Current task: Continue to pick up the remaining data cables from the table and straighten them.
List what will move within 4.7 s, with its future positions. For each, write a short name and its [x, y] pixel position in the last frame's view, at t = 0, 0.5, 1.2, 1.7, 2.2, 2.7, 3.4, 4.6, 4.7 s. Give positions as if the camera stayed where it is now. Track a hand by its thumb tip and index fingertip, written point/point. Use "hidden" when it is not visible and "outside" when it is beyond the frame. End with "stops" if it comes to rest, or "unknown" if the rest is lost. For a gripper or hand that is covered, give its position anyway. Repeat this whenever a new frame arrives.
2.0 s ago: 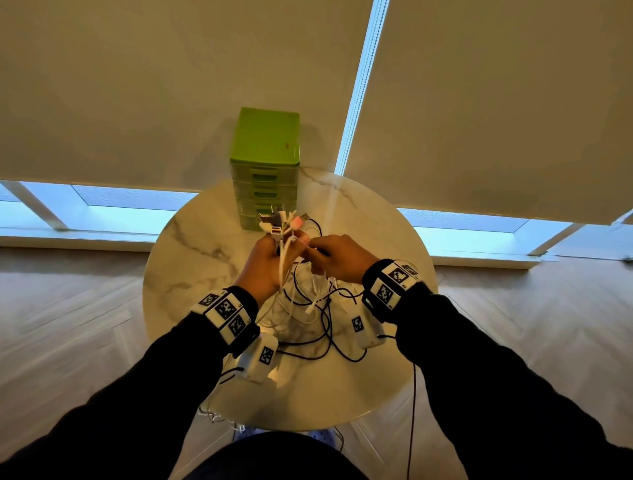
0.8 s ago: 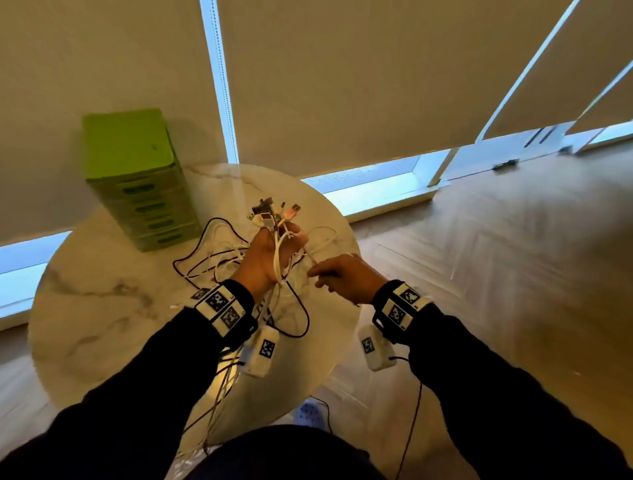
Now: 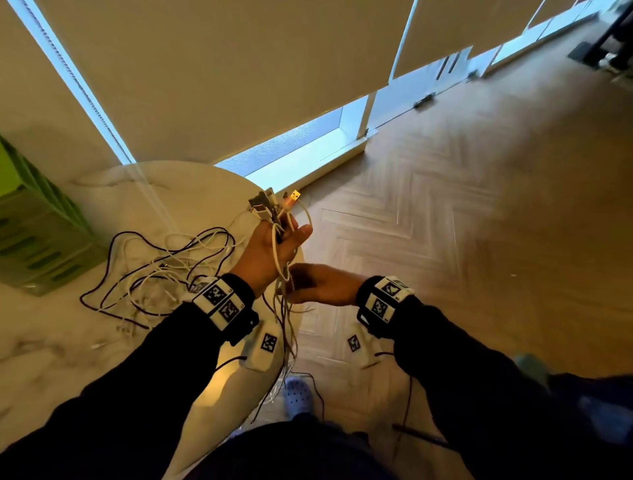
bundle of data cables: [278, 247] [266, 237] [256, 235] [237, 235] [240, 241] [157, 228] [70, 310] [124, 301] [126, 299]
white data cable: hidden hidden hidden [233, 232] [233, 232] [233, 232] [233, 232] [166, 217] [147, 219]
left hand: [309, 226]/[294, 240] [296, 215]/[288, 218] [276, 206]/[270, 186] [234, 186]/[252, 183] [234, 200]/[237, 223] [114, 169]/[125, 185] [26, 262]/[23, 275] [95, 268]/[104, 278] [99, 261]/[102, 274]
right hand: [288, 295]/[283, 281] [308, 232]/[303, 237] [270, 250]/[261, 226] [343, 306]/[330, 266] [275, 282]/[293, 281] [205, 336]/[201, 298] [194, 379]/[201, 355] [128, 199]/[133, 199] [118, 205]/[117, 206]

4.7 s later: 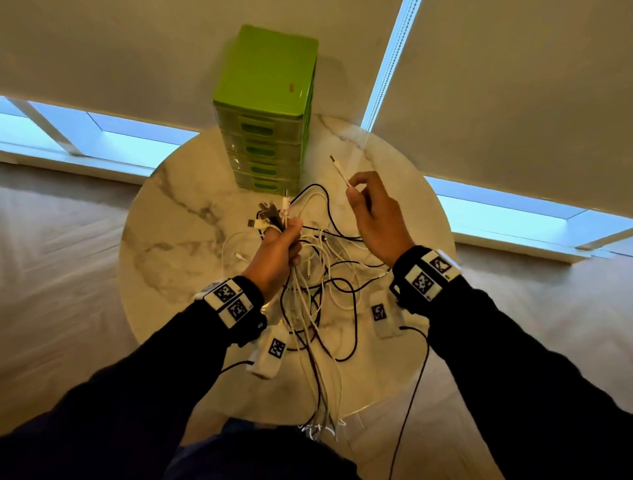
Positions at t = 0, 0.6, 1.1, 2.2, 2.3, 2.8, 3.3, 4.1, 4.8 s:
bundle of data cables: [291, 265] [286, 277] [202, 207] [223, 235] [209, 223] [250, 246] [201, 205] [272, 249] [393, 334]
white data cable: [364, 223] [341, 293] [298, 280] [285, 281] [288, 278] [269, 258] [275, 277] [321, 251] [399, 364]
left hand: [300, 219]/[294, 232] [284, 217]/[294, 247] [167, 124]/[187, 158] [206, 156]/[214, 183] [190, 141]/[195, 173] [260, 206]/[269, 227] [177, 129]/[196, 149] [293, 196]/[307, 214] [441, 283]/[436, 306]
right hand: [353, 190]/[350, 188] [297, 262]/[300, 269] [345, 300]/[349, 315] [319, 292]/[325, 313] [330, 291]/[332, 311] [271, 227]/[269, 240] [318, 277]/[314, 301] [336, 236]/[323, 233] [372, 381]/[376, 348]

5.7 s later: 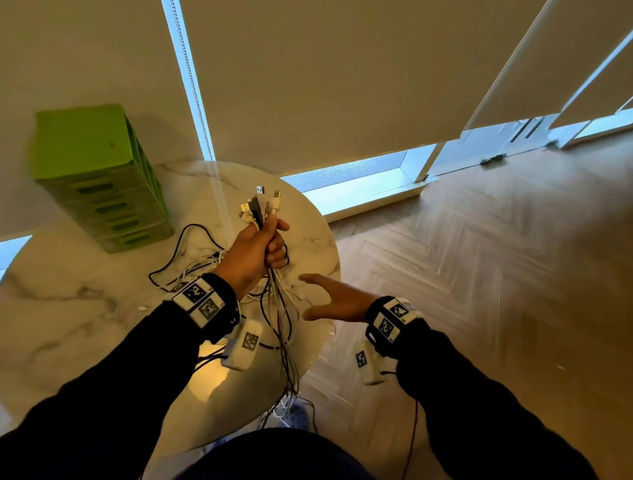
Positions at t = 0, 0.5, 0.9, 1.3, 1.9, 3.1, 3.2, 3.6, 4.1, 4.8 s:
bundle of data cables: [273, 267] [252, 259] [199, 235] [170, 291] [104, 321] [132, 318] [138, 314] [153, 308] [146, 299] [58, 311]
white data cable: hidden hidden hidden [213, 280] [195, 307] [175, 289] [162, 274] [161, 286] [176, 294] [140, 250]
left hand: [272, 216]/[286, 230] [241, 210]/[252, 225] [182, 187]/[173, 193] [161, 236]/[157, 258] [89, 266]/[83, 285] [125, 276]/[114, 286] [131, 273]/[120, 282] [146, 256]/[145, 278] [122, 254]/[144, 271] [29, 248]/[56, 273]
right hand: [301, 314]/[302, 276] [271, 316]/[292, 314] [256, 317]/[259, 297] [226, 338]/[236, 342] [212, 318]/[210, 313] [195, 278]/[204, 292] [191, 268]/[193, 282] [175, 286]/[169, 291] [186, 301]/[205, 304] [183, 242]/[202, 257]

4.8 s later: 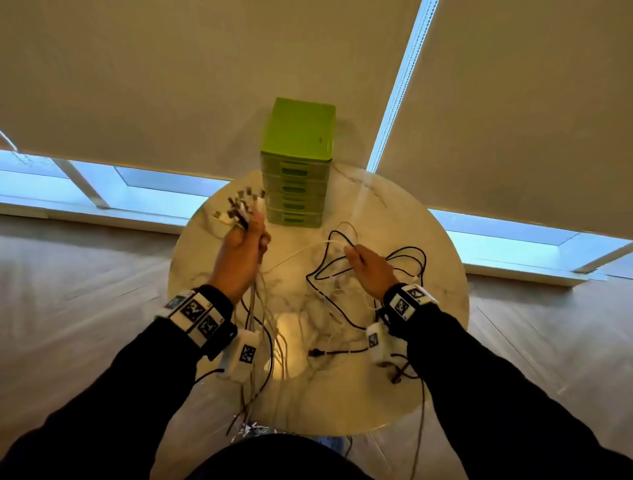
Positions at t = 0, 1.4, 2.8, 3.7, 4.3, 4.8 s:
bundle of data cables: [253, 267] [269, 271] [276, 260] [481, 344] [517, 361] [527, 355]
white data cable: [321, 243] [305, 257] [317, 280] [506, 413] [625, 393] hidden
black data cable: [356, 282] [352, 265] stops
left hand: [257, 210]/[265, 238] [289, 226]/[294, 252] [291, 203]/[292, 211] [517, 297]/[524, 310] [559, 314]/[547, 331] [590, 340]/[574, 334]
right hand: [345, 247]/[350, 265] [307, 245]/[316, 264] [331, 300]/[334, 261] [508, 430]/[506, 396] [590, 411]/[567, 413] [515, 349]/[515, 322]

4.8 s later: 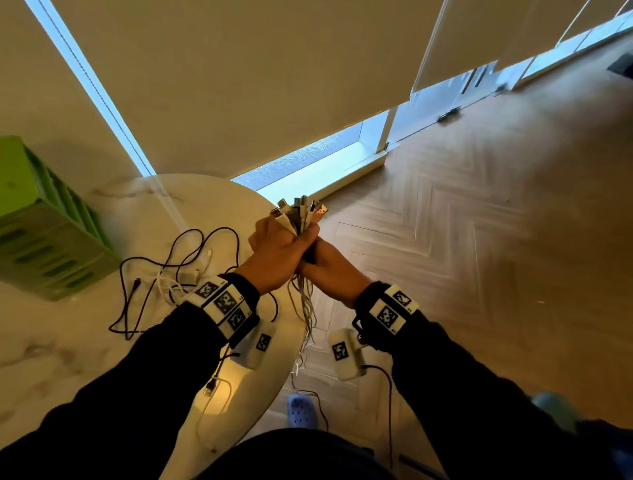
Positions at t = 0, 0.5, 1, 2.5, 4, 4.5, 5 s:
bundle of data cables: [300, 257] [308, 258] [325, 275] [339, 262] [295, 244] [209, 255] [117, 293]
left hand: [317, 218]/[321, 218] [330, 234]/[318, 181] [349, 215]/[335, 227] [372, 222]/[370, 227] [295, 216]/[320, 217] [176, 206]/[177, 234] [87, 236]/[83, 258]
right hand: [289, 260]/[281, 238] [305, 260]/[308, 268] [312, 261]/[318, 276] [323, 263]/[324, 243] [292, 265]/[308, 262] [266, 283]/[279, 289] [174, 285]/[186, 305]

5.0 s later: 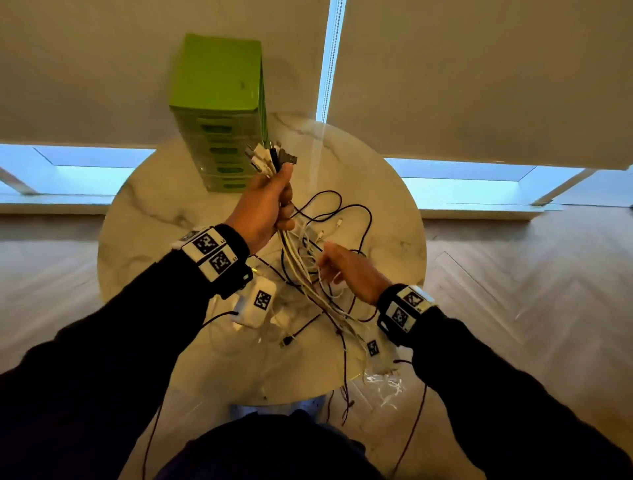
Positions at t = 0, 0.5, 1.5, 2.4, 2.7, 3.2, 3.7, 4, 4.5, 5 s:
bundle of data cables: [285, 230] [285, 234] [267, 260] [247, 249] [241, 249] [144, 205] [232, 236] [233, 236] [212, 224] [157, 211]
white data cable: [316, 252] [313, 247] [294, 238] [264, 236] [255, 233] [265, 222] [261, 232] [259, 238] [257, 232] [266, 223]
black data cable: [331, 252] [331, 252] [330, 223] [292, 215] [292, 215] [311, 223] [260, 226] [263, 226] [263, 231] [272, 240]
left hand: [290, 167]/[281, 186] [288, 183]/[277, 198] [273, 207]/[280, 222] [247, 195]/[247, 202] [222, 196]/[242, 216] [83, 137]/[109, 166] [220, 175]/[244, 194] [230, 172]/[244, 191] [198, 159]/[217, 185] [115, 135]/[139, 157]
right hand: [322, 246]/[319, 269] [322, 239]/[321, 238] [278, 206]/[288, 210] [253, 225]/[250, 226] [246, 230]/[254, 243] [309, 234]/[321, 250] [247, 200]/[261, 218] [243, 224]/[251, 236] [256, 230]/[276, 244] [297, 202]/[311, 223]

